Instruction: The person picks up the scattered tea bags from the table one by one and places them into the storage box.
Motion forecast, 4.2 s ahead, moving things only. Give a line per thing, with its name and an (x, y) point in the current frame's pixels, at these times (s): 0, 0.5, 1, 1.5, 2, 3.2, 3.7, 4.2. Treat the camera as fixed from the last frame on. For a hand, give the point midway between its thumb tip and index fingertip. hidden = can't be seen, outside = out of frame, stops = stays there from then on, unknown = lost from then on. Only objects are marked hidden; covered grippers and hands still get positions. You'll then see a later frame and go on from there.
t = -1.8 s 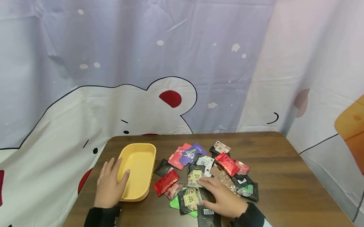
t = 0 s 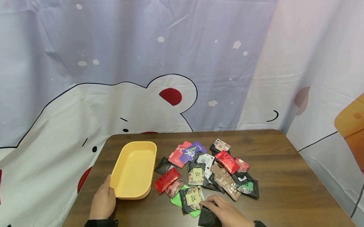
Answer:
black tea bag with barcode: (208, 218) (207, 204) (172, 182) (137, 170) (130, 169) (140, 168) stops
right hand: (204, 219) (205, 207) (173, 188) (140, 176) (133, 176) (139, 176) (163, 185) (186, 199)

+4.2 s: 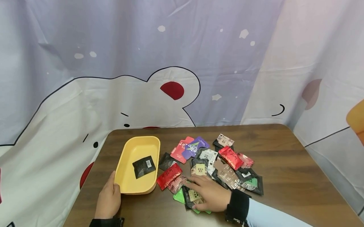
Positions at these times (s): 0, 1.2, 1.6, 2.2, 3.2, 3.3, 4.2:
black tea bag with yellow label: (193, 197) (192, 189) (181, 181) (150, 173) (130, 167) (130, 167) (135, 180)
right hand: (188, 197) (193, 194) (184, 183) (151, 175) (134, 168) (132, 169) (152, 177)

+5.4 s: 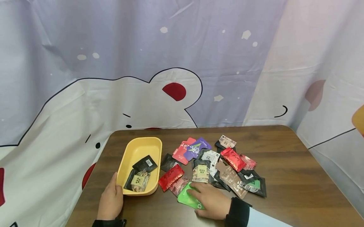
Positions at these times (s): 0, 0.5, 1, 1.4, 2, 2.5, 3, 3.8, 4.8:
green LeTea packet: (190, 198) (188, 194) (188, 187) (174, 184) (142, 171) (129, 173) (128, 169) (139, 171) (139, 171)
red foil tea bag: (233, 159) (233, 159) (233, 159) (233, 159) (233, 159) (233, 159) (233, 159) (233, 159) (226, 156)
right hand: (191, 203) (192, 200) (190, 191) (174, 186) (144, 173) (132, 175) (131, 172) (147, 167) (223, 156)

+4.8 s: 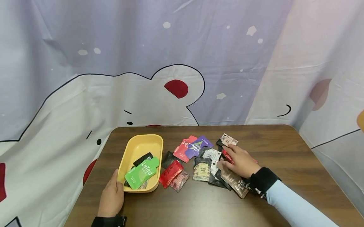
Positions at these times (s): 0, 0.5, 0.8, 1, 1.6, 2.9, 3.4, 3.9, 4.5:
red foil tea bag: (227, 155) (229, 156) (229, 155) (229, 154) (220, 140) (128, 171) (135, 181) stops
right hand: (225, 155) (230, 160) (231, 159) (230, 157) (218, 144) (127, 173) (124, 175) (135, 172) (164, 166)

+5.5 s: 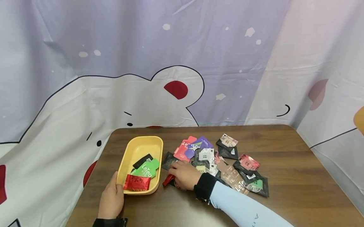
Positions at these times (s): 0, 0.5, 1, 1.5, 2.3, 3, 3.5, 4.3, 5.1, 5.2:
red foil tea bag: (168, 180) (166, 172) (143, 169) (128, 169) (144, 168) stops
black tea bag with pink label: (178, 183) (178, 183) (178, 183) (178, 183) (178, 183) (178, 183) (179, 181) (176, 179) (162, 159) (156, 159)
right hand: (172, 177) (169, 170) (148, 166) (134, 167) (135, 169) (177, 182) (184, 184) (183, 185) (169, 162) (162, 160)

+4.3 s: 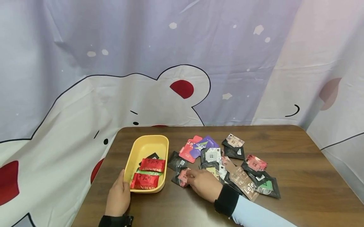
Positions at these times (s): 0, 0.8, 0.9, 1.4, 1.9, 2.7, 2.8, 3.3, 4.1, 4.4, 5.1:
black tea bag with pink label: (181, 178) (168, 158) (162, 158) (140, 157) (144, 167) stops
black tea bag with yellow label: (211, 170) (211, 170) (211, 170) (211, 170) (211, 170) (211, 170) (211, 170) (210, 176) (210, 165) (209, 161) (167, 163)
right hand: (189, 185) (175, 161) (168, 159) (146, 160) (141, 162) (190, 170) (195, 172) (210, 179) (211, 168) (210, 164) (167, 166)

